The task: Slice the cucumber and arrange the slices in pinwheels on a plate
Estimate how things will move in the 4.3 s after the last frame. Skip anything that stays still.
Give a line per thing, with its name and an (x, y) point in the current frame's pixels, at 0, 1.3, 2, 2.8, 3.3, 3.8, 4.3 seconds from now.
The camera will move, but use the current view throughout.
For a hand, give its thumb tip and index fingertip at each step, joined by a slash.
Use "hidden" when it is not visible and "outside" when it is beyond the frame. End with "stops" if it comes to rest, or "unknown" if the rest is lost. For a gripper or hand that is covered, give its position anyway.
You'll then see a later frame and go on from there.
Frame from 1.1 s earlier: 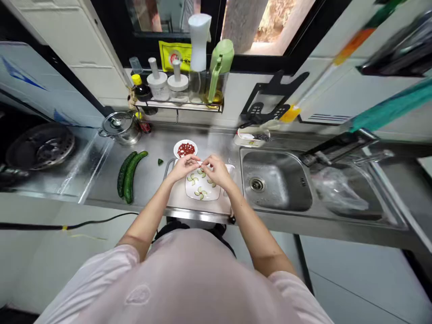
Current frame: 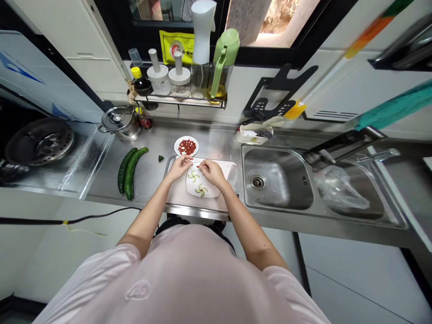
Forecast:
thin cucumber slice: (198, 167) (193, 177) stops
left hand: (192, 164)/(193, 160) (190, 179)/(189, 167) (191, 176)/(189, 167) stops
right hand: (202, 168)/(201, 168) (197, 176)/(197, 177) stops

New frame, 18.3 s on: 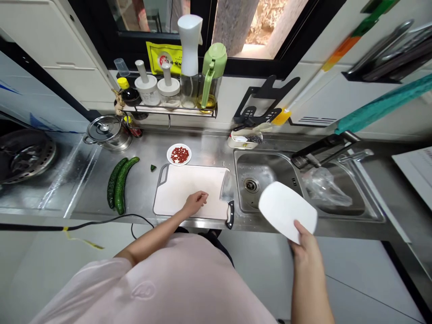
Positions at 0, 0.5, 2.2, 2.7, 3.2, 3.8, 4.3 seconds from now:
empty white square plate: (288, 212) (236, 175) (209, 154) stops
left hand: (206, 195)/(208, 196) (221, 181)/(219, 180) (197, 165)/(196, 160) (198, 166)/(196, 160) (197, 165)/(194, 160) (173, 167)/(170, 164) (155, 169)/(149, 165)
right hand: (292, 222)/(297, 215) (247, 179)/(249, 177) (219, 161)/(223, 158) (218, 162)/(223, 159) (218, 162)/(223, 159) (229, 174)/(231, 171) (228, 202)/(234, 198)

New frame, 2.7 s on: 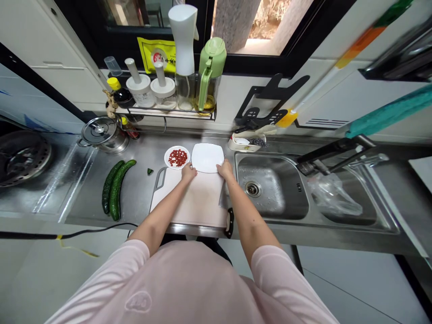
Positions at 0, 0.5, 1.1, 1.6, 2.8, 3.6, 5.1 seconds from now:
black-handled cleaver: (224, 198) (224, 198) (224, 198) (226, 200) (217, 198) (189, 197) (184, 196)
small cucumber end piece: (150, 171) (150, 171) (150, 171) (148, 171) (180, 190) stops
left hand: (196, 169)/(194, 163) (195, 169)/(192, 163) (170, 171)/(167, 167) (151, 173)/(145, 168) (179, 191)/(179, 188) (181, 193)/(183, 190) (179, 192)/(182, 194)
right hand: (218, 165)/(223, 162) (218, 165)/(223, 161) (228, 179)/(231, 176) (227, 208)/(234, 204) (222, 209)/(223, 206) (197, 206)/(199, 206) (198, 209)/(194, 207)

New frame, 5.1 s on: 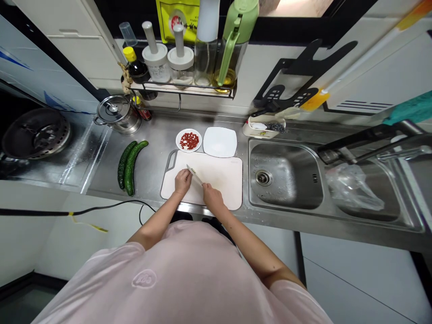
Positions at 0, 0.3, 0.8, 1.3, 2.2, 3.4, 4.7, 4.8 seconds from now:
right hand: (208, 191)/(204, 189) (208, 191)/(204, 188) (207, 188)/(203, 187) (205, 186)/(202, 185) (206, 185)/(202, 184) (203, 182)/(200, 181) (206, 183)/(202, 182) (207, 184)/(203, 183)

